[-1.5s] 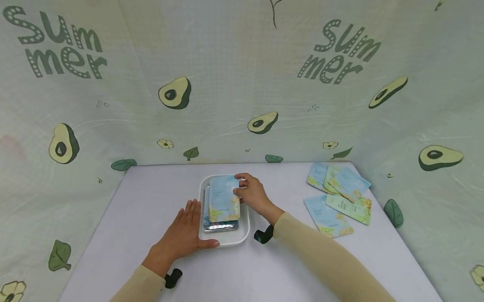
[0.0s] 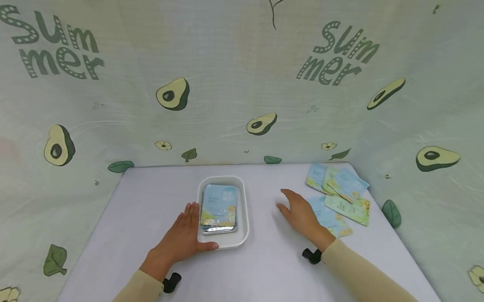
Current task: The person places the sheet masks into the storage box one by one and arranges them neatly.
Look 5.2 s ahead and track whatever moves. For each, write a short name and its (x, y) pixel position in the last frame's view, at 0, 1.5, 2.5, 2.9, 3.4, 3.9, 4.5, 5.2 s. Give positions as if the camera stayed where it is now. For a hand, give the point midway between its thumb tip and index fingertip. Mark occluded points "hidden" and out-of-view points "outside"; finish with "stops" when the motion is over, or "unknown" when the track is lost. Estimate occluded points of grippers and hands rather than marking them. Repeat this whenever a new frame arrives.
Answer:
blue sheet mask packet: (329, 217) (280, 202) (276, 203) (271, 197) (270, 190) (264, 182) (233, 190) (216, 203)
right hand: (282, 200) (292, 201) (286, 199) (282, 185) (282, 179) (277, 170) (244, 177) (225, 189)

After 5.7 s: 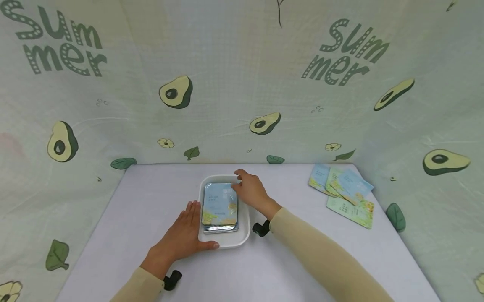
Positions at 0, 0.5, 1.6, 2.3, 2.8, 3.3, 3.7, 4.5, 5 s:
blue sheet mask packet: (321, 178) (321, 178) (294, 190) (286, 203) (285, 203) (285, 202) (284, 202) (283, 198) (273, 187)
right hand: (234, 179) (293, 183) (284, 211) (291, 195) (292, 199) (293, 198) (292, 196) (294, 187) (283, 176)

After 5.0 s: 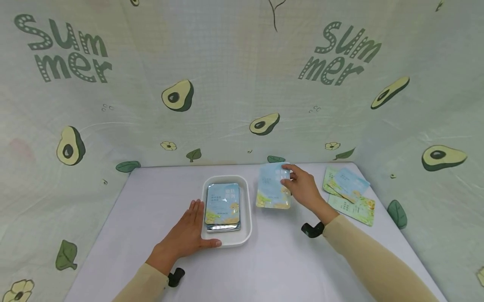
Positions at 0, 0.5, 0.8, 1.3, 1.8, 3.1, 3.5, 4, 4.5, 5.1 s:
blue sheet mask packet: (274, 186) (245, 189) (231, 198) (224, 202) stops
blue sheet mask packet: (349, 184) (349, 184) (349, 184) (349, 184) (349, 184) (349, 184) (351, 183) (335, 183) (301, 192) (283, 204)
right hand: (283, 175) (254, 178) (238, 185) (232, 189) (233, 189) (331, 188) (334, 188) (310, 193) (282, 212) (282, 208)

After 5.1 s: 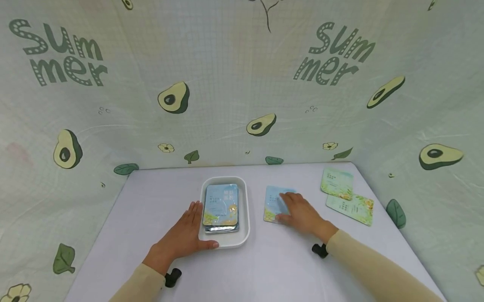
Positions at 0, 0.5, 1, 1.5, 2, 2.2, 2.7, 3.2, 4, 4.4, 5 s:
blue sheet mask packet: (280, 205) (281, 206) (280, 204) (278, 207) (276, 205) (276, 204) (269, 196) (248, 190) (219, 202) stops
right hand: (280, 209) (286, 201) (285, 201) (284, 200) (284, 195) (284, 193) (278, 183) (258, 177) (229, 190) (230, 188) (277, 185)

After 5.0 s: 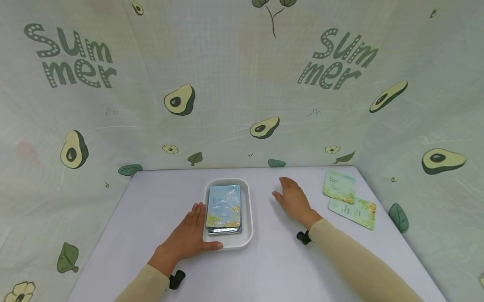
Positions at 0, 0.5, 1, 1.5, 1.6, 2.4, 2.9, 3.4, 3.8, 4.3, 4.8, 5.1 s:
green sheet mask packet: (340, 187) (340, 187) (338, 186) (318, 188) (309, 188) (282, 204) (282, 205) (282, 205) (281, 208) (282, 206) (278, 204) (274, 205)
right hand: (279, 187) (329, 193) (329, 198) (305, 202) (298, 205) (285, 211) (291, 199) (290, 201) (289, 201) (290, 199) (289, 199) (286, 202)

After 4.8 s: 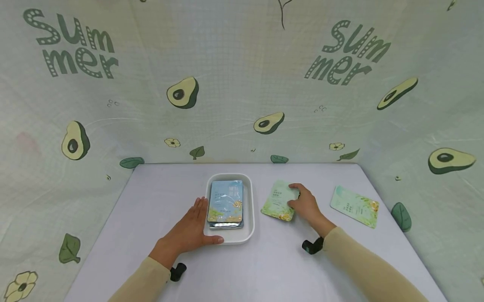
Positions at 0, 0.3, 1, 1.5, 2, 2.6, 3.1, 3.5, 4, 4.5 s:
green sheet mask packet: (281, 200) (277, 202) (280, 192) (271, 182) (241, 188) (231, 197) (226, 200) stops
right hand: (292, 195) (289, 199) (293, 184) (283, 173) (251, 178) (239, 186) (238, 189) (245, 185) (295, 185) (349, 201)

